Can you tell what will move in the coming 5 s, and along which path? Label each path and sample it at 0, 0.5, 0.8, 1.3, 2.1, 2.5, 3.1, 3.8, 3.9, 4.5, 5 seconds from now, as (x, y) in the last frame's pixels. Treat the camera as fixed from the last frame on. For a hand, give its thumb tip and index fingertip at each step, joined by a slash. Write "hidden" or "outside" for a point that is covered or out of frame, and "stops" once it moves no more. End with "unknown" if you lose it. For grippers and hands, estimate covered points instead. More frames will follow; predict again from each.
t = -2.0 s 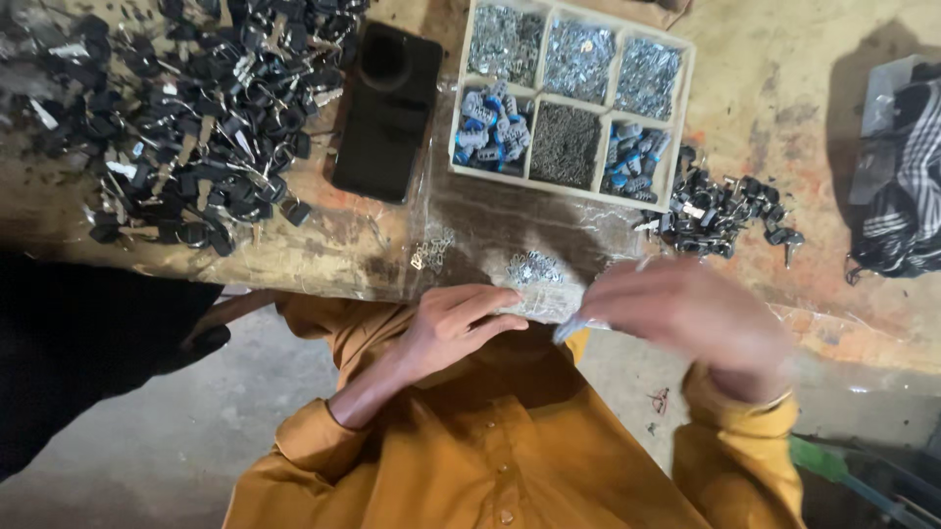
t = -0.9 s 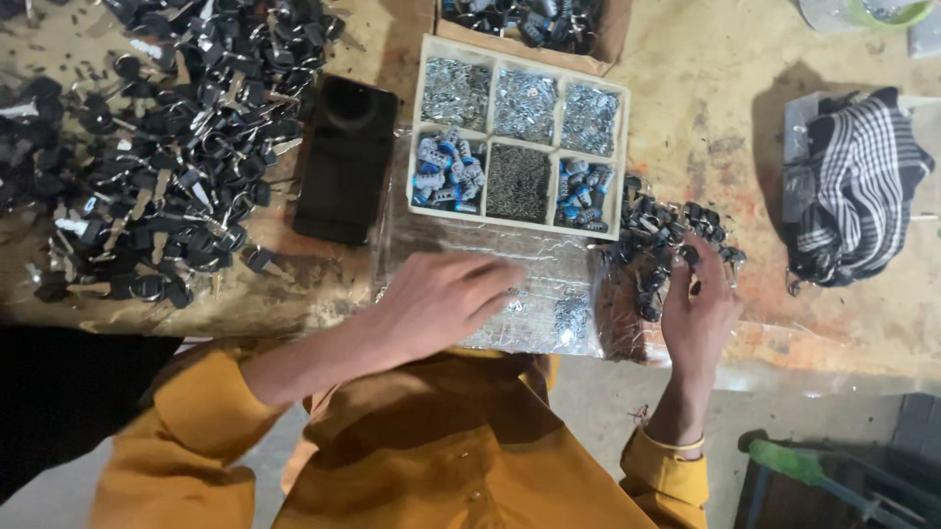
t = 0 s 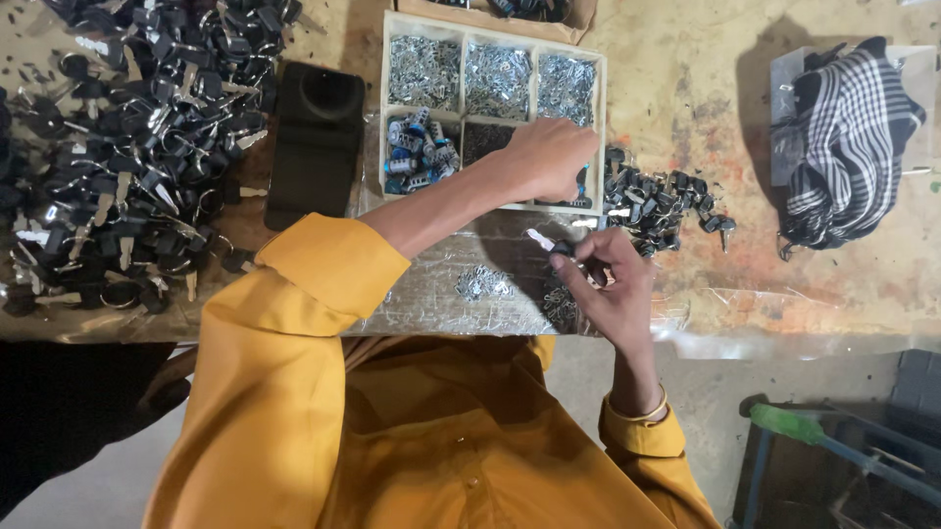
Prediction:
blue-capped metal lock cylinder: hidden hidden (543, 141) (482, 160) (484, 169) (488, 161) (484, 163) (480, 171) (480, 172) (481, 178) (486, 163)
black-headed keys on a ring: (563, 250) (557, 232) (546, 235) stops
left hand: (562, 189)/(565, 167) (564, 187)/(562, 171) (535, 153)/(534, 138) (476, 174)/(481, 146) (484, 185)/(482, 157) (482, 180)/(482, 153) (476, 177)/(481, 150) (482, 185)/(478, 159) (483, 185)/(478, 160) (484, 187)/(481, 165) (475, 175)/(479, 150)
right hand: (559, 259)/(582, 256) (556, 248)/(568, 223) (549, 212)/(552, 193) (508, 171)/(508, 157) (500, 169)/(495, 158) (514, 168)/(508, 143) (509, 170)/(502, 157) (498, 164)/(495, 152) (497, 167)/(494, 155) (496, 180)/(489, 167) (509, 180)/(508, 161)

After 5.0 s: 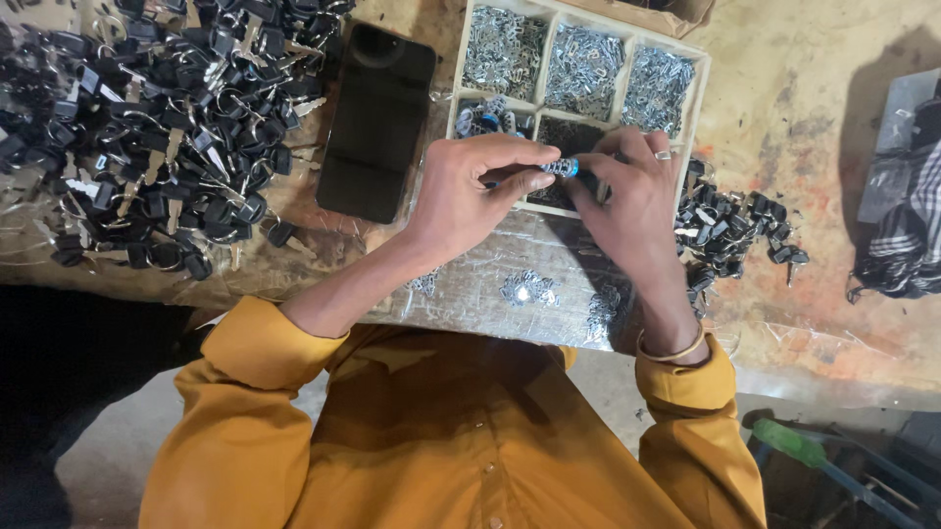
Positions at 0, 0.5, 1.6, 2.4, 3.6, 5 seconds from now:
blue-capped metal lock cylinder: (560, 168) (557, 173) (552, 176) (562, 170) (558, 169) (510, 333)
left hand: (545, 178)/(555, 152) (548, 180)/(558, 153) (546, 184)/(549, 164) (545, 180)/(549, 162) (541, 182)/(540, 163) (495, 353)/(500, 339)
right hand: (576, 183)/(580, 163) (577, 165)/(579, 158) (570, 179)/(567, 162) (577, 176)/(578, 162) (607, 263)/(616, 255) (521, 348)/(528, 337)

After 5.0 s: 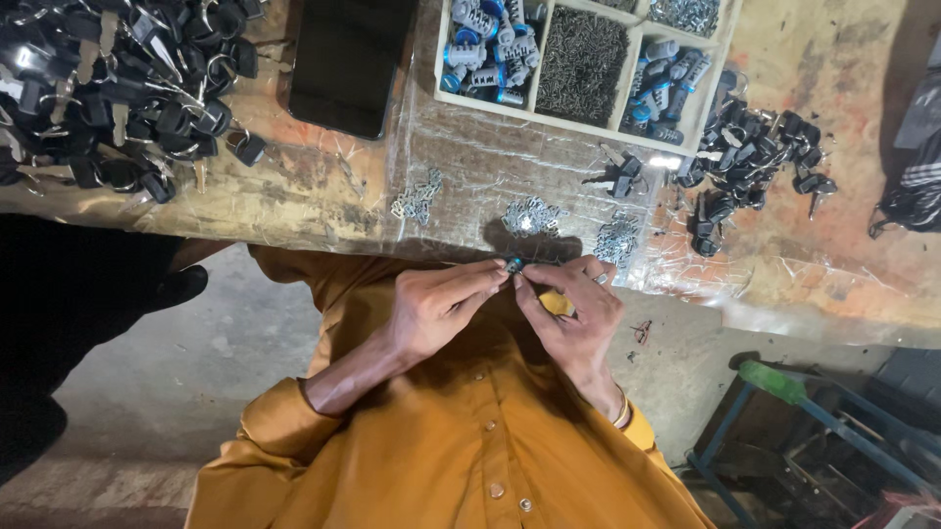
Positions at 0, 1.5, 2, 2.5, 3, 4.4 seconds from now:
blue-capped metal lock cylinder: (512, 266) (495, 253) (494, 253) (494, 254) (497, 251) (434, 239)
left hand: (495, 287)/(501, 271) (481, 272)/(482, 252) (482, 274)/(482, 253) (482, 274)/(481, 253) (484, 270)/(482, 249) (422, 261)/(418, 240)
right hand: (523, 282)/(531, 270) (536, 272)/(569, 249) (499, 295)/(499, 280) (464, 259)/(464, 247) (496, 326)/(487, 316) (461, 264)/(488, 206)

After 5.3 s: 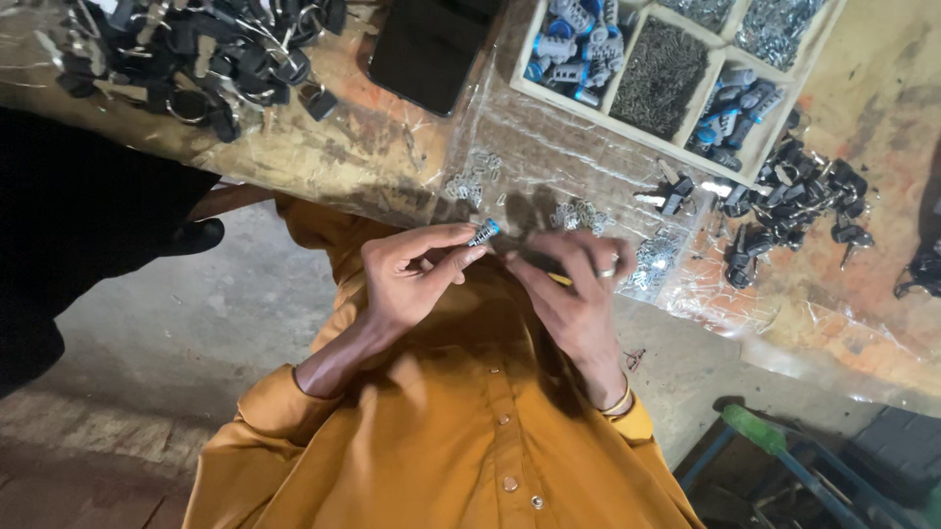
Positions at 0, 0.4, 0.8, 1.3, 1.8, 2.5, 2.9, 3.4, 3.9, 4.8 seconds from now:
blue-capped metal lock cylinder: (484, 232) (538, 257) (540, 257) (537, 268) (529, 262) (536, 259) (543, 270) (533, 262) stops
left hand: (473, 252)/(470, 233) (522, 275)/(525, 252) (519, 274)/(527, 259) (520, 284)/(524, 264) (512, 278)/(516, 259) (521, 275)/(521, 253) (516, 288)/(526, 275) (518, 280)/(521, 258) stops
right hand: (514, 278)/(513, 252) (558, 273)/(572, 265) (547, 276)/(570, 263) (600, 281)/(621, 269) (581, 293)/(637, 264) (556, 282)/(562, 274) (546, 286)/(566, 277) (558, 290)/(568, 285) (543, 276)/(557, 268) (571, 290)/(599, 263)

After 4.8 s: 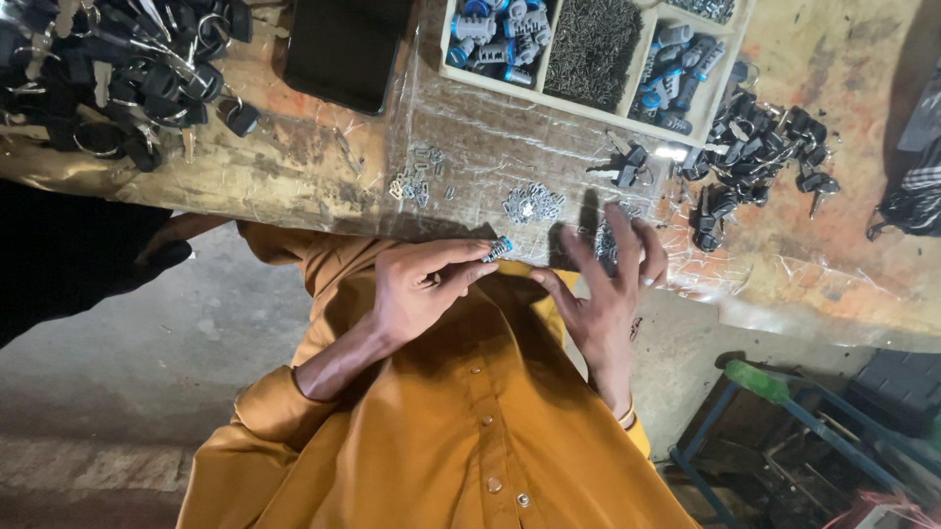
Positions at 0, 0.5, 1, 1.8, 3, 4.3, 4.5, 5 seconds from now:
blue-capped metal lock cylinder: (498, 248) (500, 245) (505, 247) (498, 279) (499, 257) hidden hidden hidden
black-headed keys on a ring: (628, 165) (628, 165) (628, 165) (628, 165) (561, 257) hidden hidden hidden
left hand: (485, 269)/(484, 246) (487, 265)/(484, 243) (485, 266)/(489, 251) (485, 286)/(492, 269) (492, 252)/(444, 250) (490, 254)/(483, 233) (487, 255)/(484, 232) (518, 222)/(524, 209)
right hand: (543, 273)/(567, 242) (516, 263)/(527, 257) (511, 268)/(526, 238) (504, 293)/(504, 264) (557, 265)/(557, 251) outside outside (741, 149)/(767, 121)

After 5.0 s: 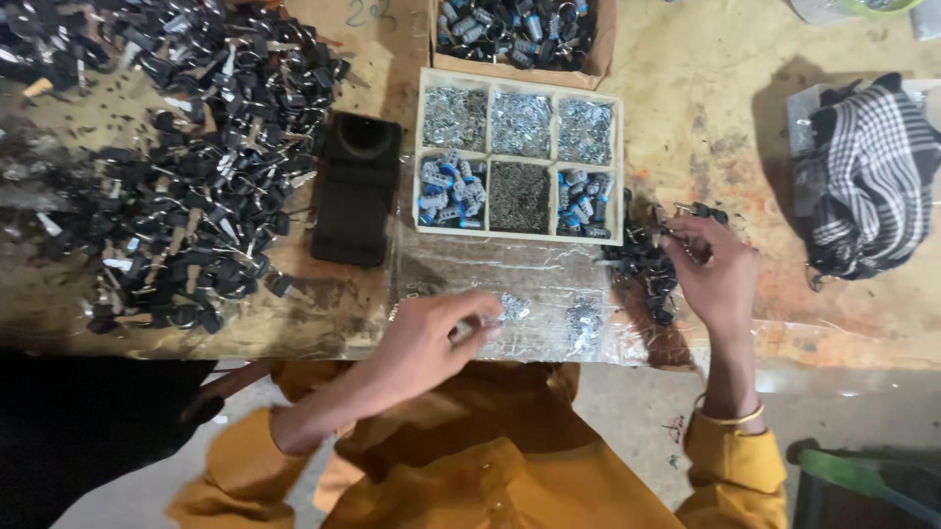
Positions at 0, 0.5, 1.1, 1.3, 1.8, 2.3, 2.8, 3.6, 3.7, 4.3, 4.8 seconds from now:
black-headed keys on a ring: (676, 235) (591, 279) (573, 271) stops
blue-capped metal lock cylinder: hidden hidden (535, 180) (502, 188) (508, 194) (506, 203) (515, 202) (514, 200) (515, 201) (505, 209) (513, 202)
left hand: (498, 329)/(501, 318) (570, 217)/(572, 214) (529, 190)/(549, 174) (506, 201)/(505, 181) (503, 209)/(507, 183) (507, 219)/(507, 193) (510, 216)/(511, 196) (508, 215)/(510, 193) (509, 216)/(509, 193) (511, 221)/(506, 200) (503, 212)/(510, 190)
right hand: (666, 242)/(676, 219) (579, 283)/(589, 276) (571, 241)/(574, 228) (538, 221)/(543, 206) (537, 190)/(543, 180) (526, 203)/(526, 191) (532, 207)/(532, 192) (534, 212)/(533, 197) (536, 206)/(538, 194) (519, 212)/(518, 198) (533, 211)/(535, 198)

